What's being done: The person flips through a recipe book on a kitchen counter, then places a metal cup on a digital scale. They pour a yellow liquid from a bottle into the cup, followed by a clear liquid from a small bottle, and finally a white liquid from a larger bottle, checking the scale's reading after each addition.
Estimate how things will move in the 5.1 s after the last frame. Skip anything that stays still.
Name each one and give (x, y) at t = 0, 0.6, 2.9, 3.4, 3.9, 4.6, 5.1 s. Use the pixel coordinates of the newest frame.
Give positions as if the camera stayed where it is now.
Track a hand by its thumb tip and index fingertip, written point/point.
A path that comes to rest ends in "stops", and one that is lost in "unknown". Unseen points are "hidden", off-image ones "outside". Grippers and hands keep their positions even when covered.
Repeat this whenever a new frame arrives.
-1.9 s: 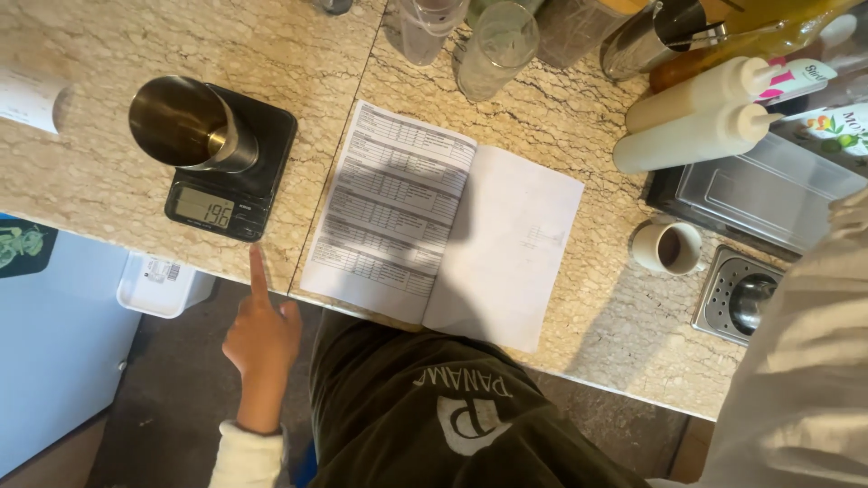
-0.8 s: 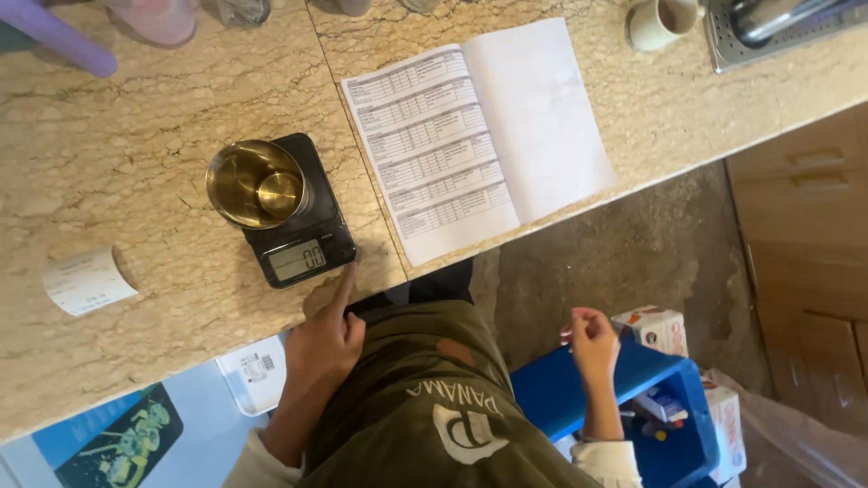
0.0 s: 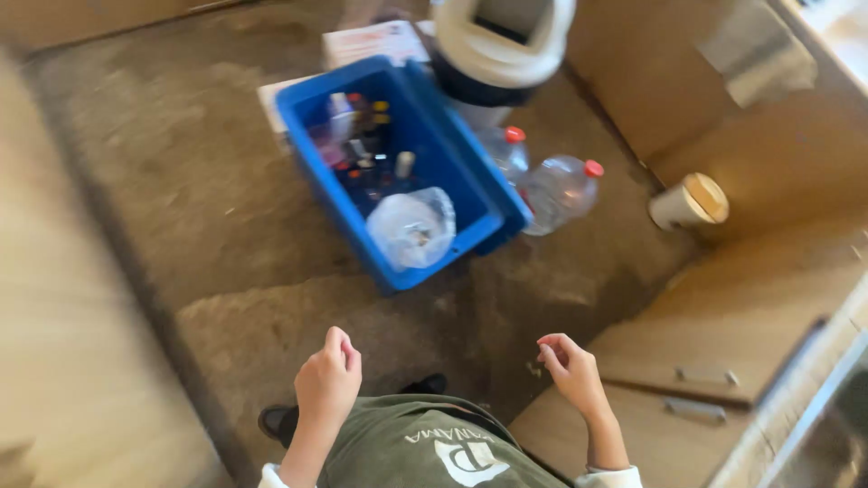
pale green glass bottle with pour spout: hidden hidden hidden hidden outside (770, 157) (626, 310)
left hand: (344, 350)/(343, 355) (600, 266)/(598, 267) (744, 44)/(724, 42) (763, 90)/(750, 92) (821, 189)/(807, 190) (815, 154)/(794, 162) (661, 356)/(654, 351)
right hand: (544, 349)/(540, 349) (689, 342)/(680, 341) unknown

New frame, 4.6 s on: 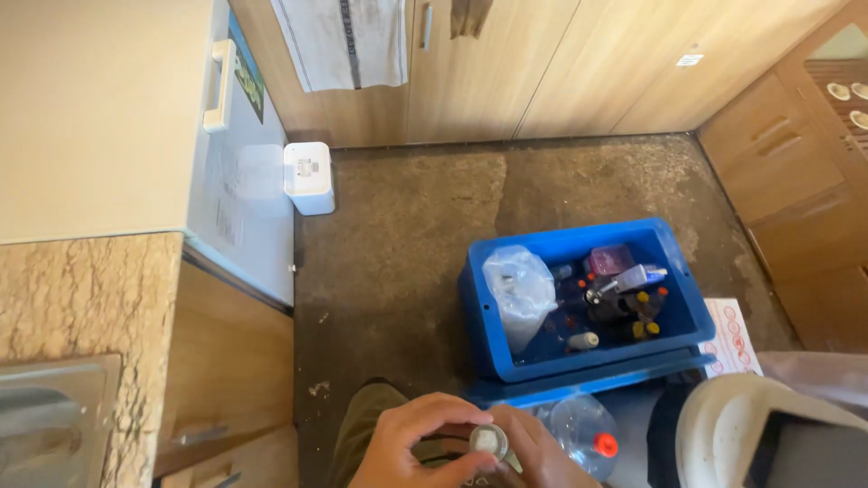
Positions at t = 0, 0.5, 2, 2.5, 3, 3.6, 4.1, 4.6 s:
pale green glass bottle with pour spout: (505, 461) (411, 142) outside outside outside outside outside outside
left hand: (495, 458)/(492, 418) (375, 95)/(382, 93) outside outside outside outside stops
right hand: (479, 454)/(472, 431) (404, 169)/(408, 171) outside outside outside outside outside outside

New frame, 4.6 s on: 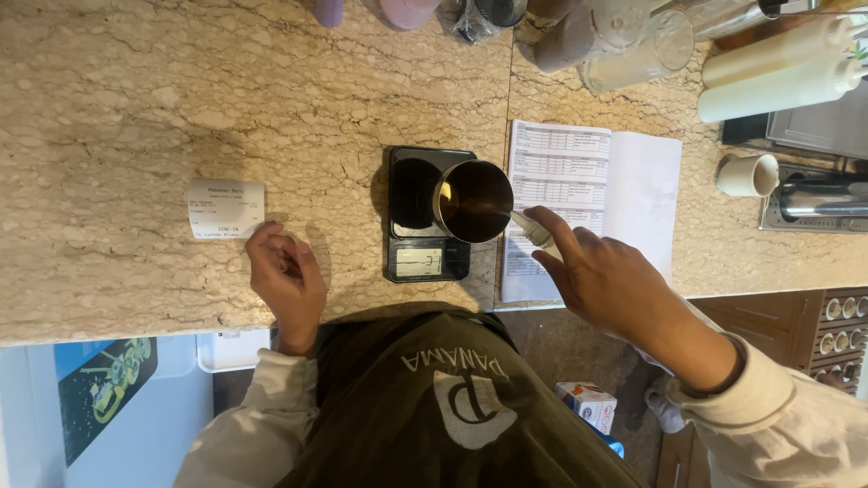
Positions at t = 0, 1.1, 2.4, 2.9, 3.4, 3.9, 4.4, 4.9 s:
pale green glass bottle with pour spout: (620, 285) (620, 282) (574, 309) (582, 444) outside outside outside outside
left hand: (298, 240)/(281, 229) (297, 239)/(280, 229) (304, 241)/(283, 227) (367, 283)/(365, 289) outside outside outside outside
right hand: (542, 256)/(534, 209) (546, 258)/(538, 210) (527, 256)/(564, 190) (545, 403)/(641, 378) outside outside outside outside

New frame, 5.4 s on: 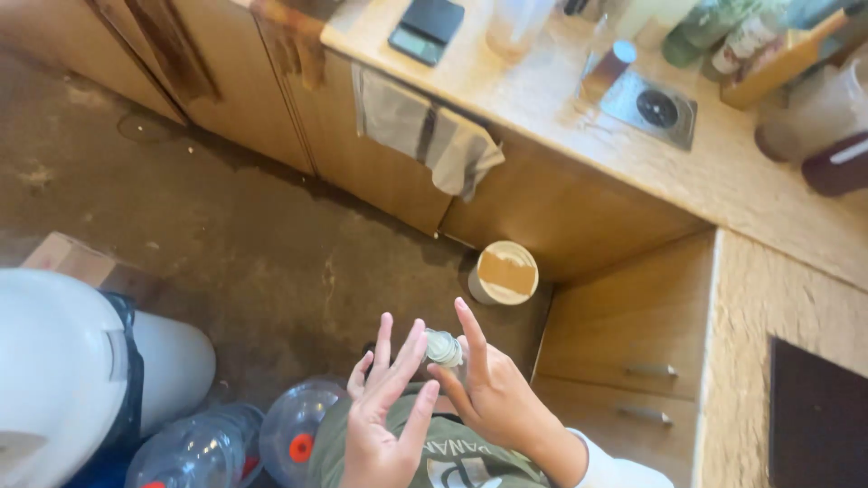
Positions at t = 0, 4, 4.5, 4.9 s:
left hand: (434, 388)/(427, 337) outside outside unknown

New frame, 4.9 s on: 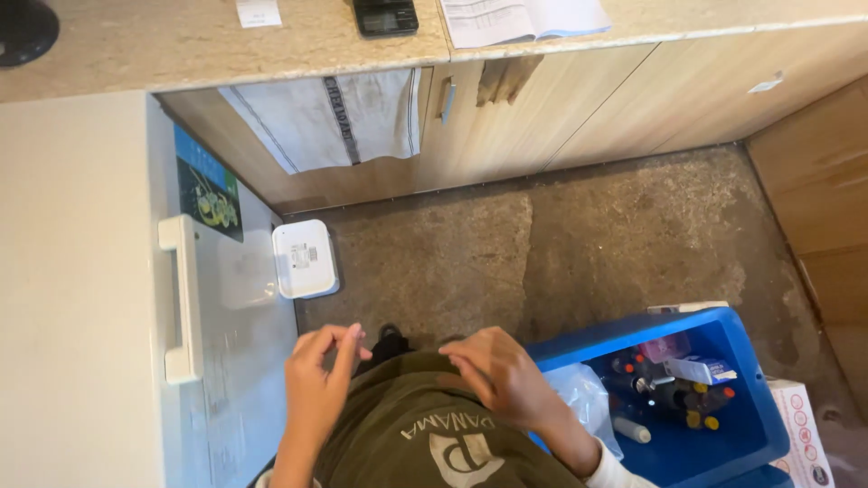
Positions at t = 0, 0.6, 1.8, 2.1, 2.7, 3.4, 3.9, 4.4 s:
left hand: (354, 336)/(365, 359) (416, 93)/(403, 74) (367, 93)/(342, 66) (365, 92)/(343, 72) (372, 99)/(340, 86) (393, 74)/(382, 59) (432, 60)/(415, 28) (385, 27)/(376, 10)
right hand: (454, 366)/(442, 355) (484, 88)/(479, 80) (469, 60)/(469, 28) (472, 66)/(470, 36) (474, 49)/(468, 30) outside outside outside

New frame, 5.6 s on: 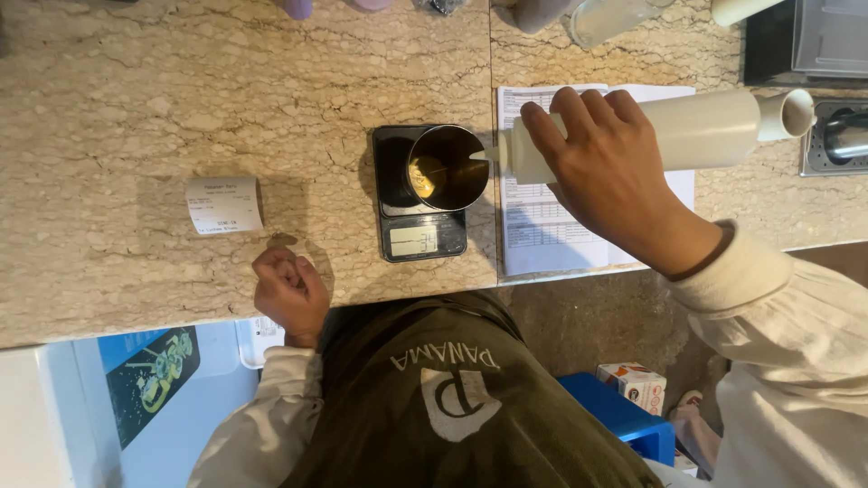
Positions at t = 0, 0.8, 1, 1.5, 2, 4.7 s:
white plastic squeeze bottle: (631, 138) (627, 147) (625, 147) (625, 151) (615, 162) (782, 42)
left hand: (296, 258)/(288, 257) (295, 257)/(288, 256) (294, 256)/(288, 256) (292, 257)/(288, 257) (289, 258)/(286, 256) (451, 254)/(354, 243)
right hand: (578, 148)/(541, 115) (570, 167)/(540, 117) (562, 171)/(536, 117) (575, 168)/(543, 125) (544, 180)/(541, 119) unknown

